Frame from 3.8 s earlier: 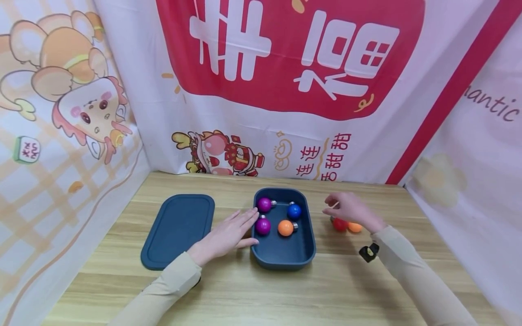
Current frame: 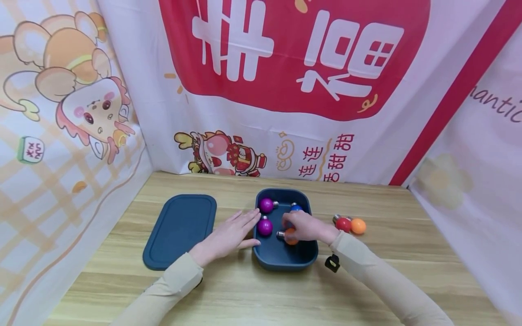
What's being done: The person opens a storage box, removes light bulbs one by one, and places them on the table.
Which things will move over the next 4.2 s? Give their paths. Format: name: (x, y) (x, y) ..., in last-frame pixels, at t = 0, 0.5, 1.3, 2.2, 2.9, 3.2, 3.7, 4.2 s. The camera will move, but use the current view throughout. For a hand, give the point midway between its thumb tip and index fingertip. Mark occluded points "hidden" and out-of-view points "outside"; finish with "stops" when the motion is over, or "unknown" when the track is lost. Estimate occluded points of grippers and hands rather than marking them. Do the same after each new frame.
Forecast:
orange light bulb: (290, 236) (290, 236) (300, 222) (321, 208) (344, 207) (354, 209) (364, 213) (375, 218)
right hand: (280, 232) (282, 234) (291, 221) (311, 206) (334, 204) (345, 207) (357, 210) (366, 216)

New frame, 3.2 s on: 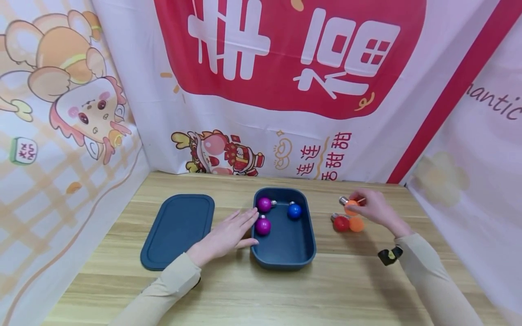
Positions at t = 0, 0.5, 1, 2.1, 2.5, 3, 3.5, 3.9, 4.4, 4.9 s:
orange light bulb: (352, 207) (362, 211) (372, 217) (370, 226) stops
right hand: (342, 205) (354, 208) (364, 215) (362, 222) (363, 222) (366, 218) (361, 206) (350, 204) (332, 200) (314, 199)

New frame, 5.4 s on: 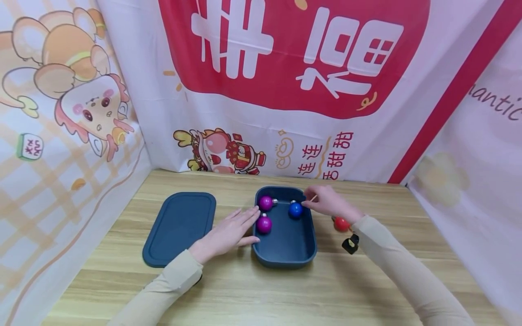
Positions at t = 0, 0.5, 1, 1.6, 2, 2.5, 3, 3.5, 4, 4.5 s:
purple light bulb: (263, 224) (263, 224) (263, 224) (263, 225) (263, 224) (264, 224) (268, 224) (279, 218) (289, 212) (304, 208)
right hand: (298, 200) (283, 208) (273, 212) (266, 222) (263, 226) (260, 226) (263, 224) (276, 218) (285, 213) (298, 210)

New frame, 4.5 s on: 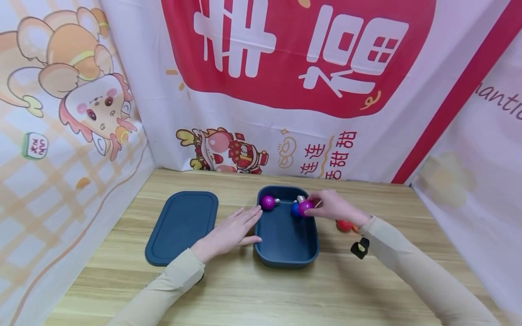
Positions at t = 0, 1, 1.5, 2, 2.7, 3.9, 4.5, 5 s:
purple light bulb: (306, 207) (347, 208) (368, 210) (385, 212) (389, 221) (389, 227) stops
right hand: (300, 209) (340, 209) (362, 211) (378, 215) (385, 222) (388, 224) (386, 218) (366, 209)

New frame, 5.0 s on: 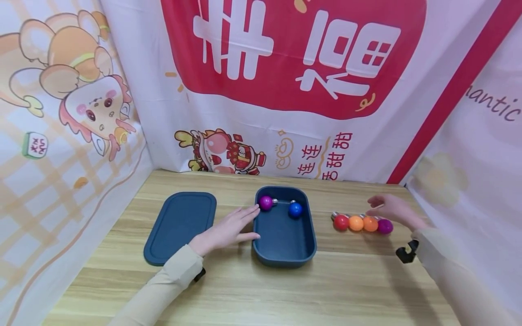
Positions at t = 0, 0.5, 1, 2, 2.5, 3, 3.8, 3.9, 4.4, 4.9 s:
purple light bulb: (266, 203) (266, 203) (266, 203) (263, 203) (265, 213) (267, 214) (275, 213) (277, 211) (287, 208) (300, 203)
right hand: (361, 208) (322, 197) (285, 196) (262, 199) (259, 206) (260, 210) (269, 209) (270, 208) (281, 205) (294, 202)

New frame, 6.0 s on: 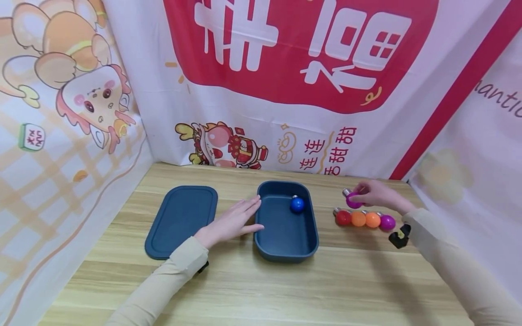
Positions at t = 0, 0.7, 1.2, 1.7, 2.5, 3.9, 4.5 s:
purple light bulb: (354, 199) (385, 201) (398, 210) (406, 219) (404, 227) stops
right hand: (346, 199) (378, 200) (391, 209) (399, 218) (397, 224) (401, 214) (384, 202)

